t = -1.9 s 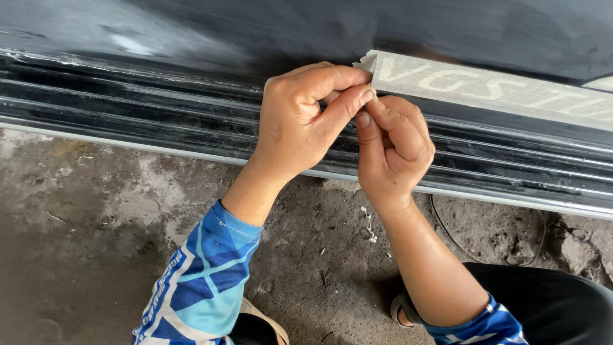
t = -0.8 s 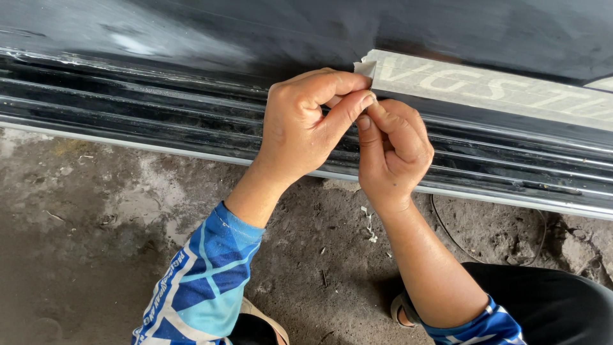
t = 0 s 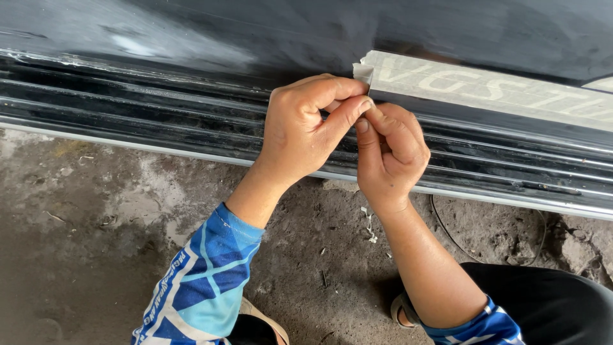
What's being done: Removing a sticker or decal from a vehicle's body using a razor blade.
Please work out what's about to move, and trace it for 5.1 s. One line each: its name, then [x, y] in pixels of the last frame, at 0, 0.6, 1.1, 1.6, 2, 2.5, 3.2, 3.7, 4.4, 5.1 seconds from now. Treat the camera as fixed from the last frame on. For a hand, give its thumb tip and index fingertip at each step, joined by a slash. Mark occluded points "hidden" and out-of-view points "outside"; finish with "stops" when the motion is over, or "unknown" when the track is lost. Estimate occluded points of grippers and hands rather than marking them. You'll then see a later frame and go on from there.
metal razor blade: [370, 83] [368, 87] [367, 90] [368, 94] [368, 95] [367, 96] [374, 108] [377, 98] [380, 96] [383, 95]
left hand: [367, 101]/[362, 91] [366, 103]/[362, 94] [365, 106]/[360, 96] [366, 109]/[362, 98] [367, 108]/[362, 98] [366, 110]/[362, 99] [370, 118]/[372, 106] [360, 100]/[374, 94] [364, 99]/[377, 93] [365, 97]/[380, 94]
right hand: [360, 116]/[366, 108] [359, 118]/[365, 112] [359, 121]/[365, 114] [360, 124]/[366, 115] [360, 125]/[368, 116] [360, 125]/[365, 118] [391, 126]/[391, 115] [405, 115]/[398, 104] [407, 111]/[403, 102] [411, 108]/[408, 101]

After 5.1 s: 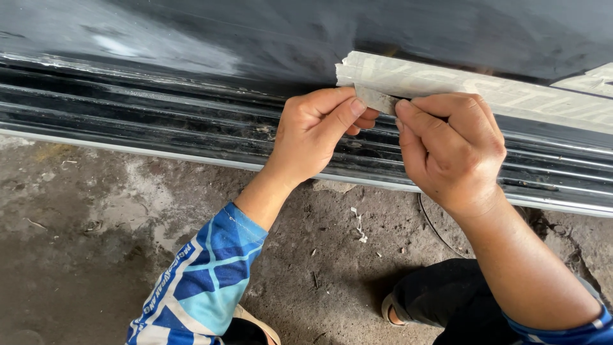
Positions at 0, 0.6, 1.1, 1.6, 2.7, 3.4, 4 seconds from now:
metal razor blade: [375, 100] [380, 100] [387, 100] [397, 103] [456, 160] [459, 162] [461, 164]
left hand: [359, 101]/[373, 98] [362, 102]/[377, 99] [370, 102]/[384, 102] [379, 103]/[394, 100] [379, 133]/[390, 97] [369, 116]/[399, 89] [369, 121]/[386, 93]
right hand: [403, 112]/[401, 105] [409, 113]/[407, 105] [417, 113]/[414, 106] [426, 118]/[422, 109] [485, 156]/[483, 156] [485, 162]/[486, 161] [486, 163]/[486, 165]

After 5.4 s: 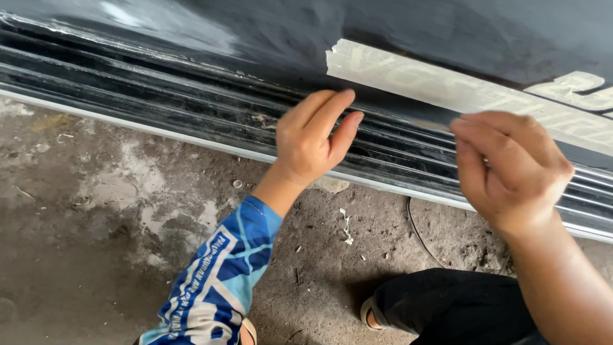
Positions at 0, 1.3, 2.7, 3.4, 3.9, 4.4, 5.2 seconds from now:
metal razor blade: [431, 125] [371, 92] [369, 92] [376, 90] [386, 87] [423, 97] [474, 111]
left hand: [360, 110]/[352, 89] [355, 100]/[369, 90] [353, 100]/[371, 92] [362, 98]/[381, 92] [369, 96]/[387, 88] [387, 128]/[365, 81] [388, 123]/[387, 81]
right hand: [466, 125]/[462, 124] [405, 100]/[386, 97] [397, 101]/[378, 92] [412, 96]/[387, 92] [425, 89]/[397, 90] unknown

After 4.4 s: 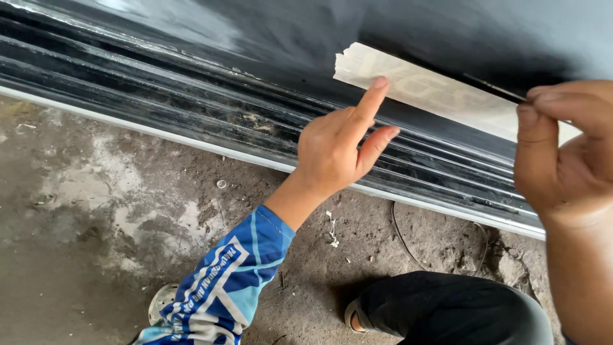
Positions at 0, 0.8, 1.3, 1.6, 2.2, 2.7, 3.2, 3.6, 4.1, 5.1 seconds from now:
metal razor blade: [440, 103] [483, 119] [484, 129] [478, 125] [471, 122] [469, 121] [467, 122] [465, 122] stops
small masking tape scrap: hidden [350, 64] [350, 64] [350, 64] [356, 60] [354, 65] [354, 65] [348, 74] [345, 97] hidden
left hand: [400, 132]/[385, 83] [399, 126]/[408, 84] [388, 124]/[396, 83] [382, 105]/[389, 84] [353, 59]/[353, 47] [349, 66]/[346, 63] [350, 73]/[350, 69] [341, 81]/[343, 79] [339, 92]/[337, 94] [356, 59]/[360, 50]

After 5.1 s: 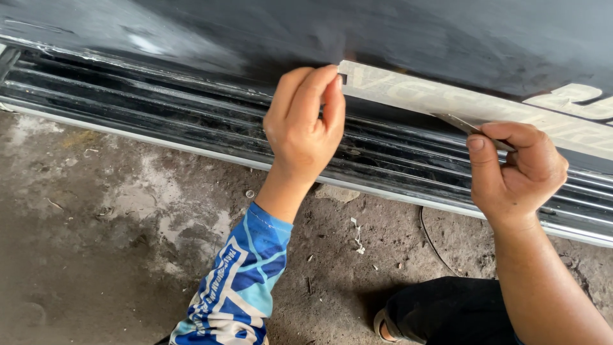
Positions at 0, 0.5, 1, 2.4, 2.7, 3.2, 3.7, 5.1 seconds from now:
metal razor blade: [462, 125] [372, 111] [354, 101] [403, 111] [423, 109] [417, 113] [421, 114] [376, 125]
small masking tape scrap: [343, 67] [343, 67] [343, 67] [353, 69] [355, 70] [357, 67] [352, 67] hidden
left hand: [335, 76]/[333, 69] [335, 94]/[339, 84] [342, 103]/[348, 73] [350, 74]/[345, 75] [352, 72]/[343, 75] [357, 75]/[354, 75] [349, 73]/[346, 78] [311, 100]/[302, 130]
right hand: [477, 132]/[490, 134] [379, 130]/[385, 127] [358, 121]/[360, 120] [406, 133]/[411, 131] [425, 133]/[430, 132] [424, 135]/[427, 132] [426, 136]/[429, 132] [387, 140]/[383, 131]

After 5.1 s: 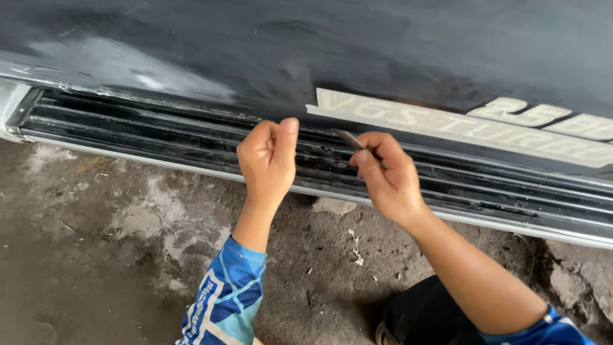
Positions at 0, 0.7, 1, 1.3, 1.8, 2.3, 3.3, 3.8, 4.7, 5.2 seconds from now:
metal razor blade: [351, 141] [364, 159] [363, 162] [367, 162] [368, 167] [368, 168] [378, 166] [370, 172] stops
left hand: [291, 122]/[284, 148] [299, 149]/[299, 139] [325, 128]/[313, 134] [323, 101]/[320, 100] [317, 135]/[309, 134] [329, 95]/[319, 100] [337, 100]/[317, 119] [338, 92]/[319, 116] [331, 92]/[313, 122] [332, 93]/[305, 124]
right hand: [362, 154]/[359, 146] [373, 170]/[369, 165] [374, 172]/[371, 169] [377, 172]/[373, 168] [379, 177]/[376, 172] [381, 178]/[379, 170] [385, 178]/[382, 171] [379, 184]/[375, 175] stops

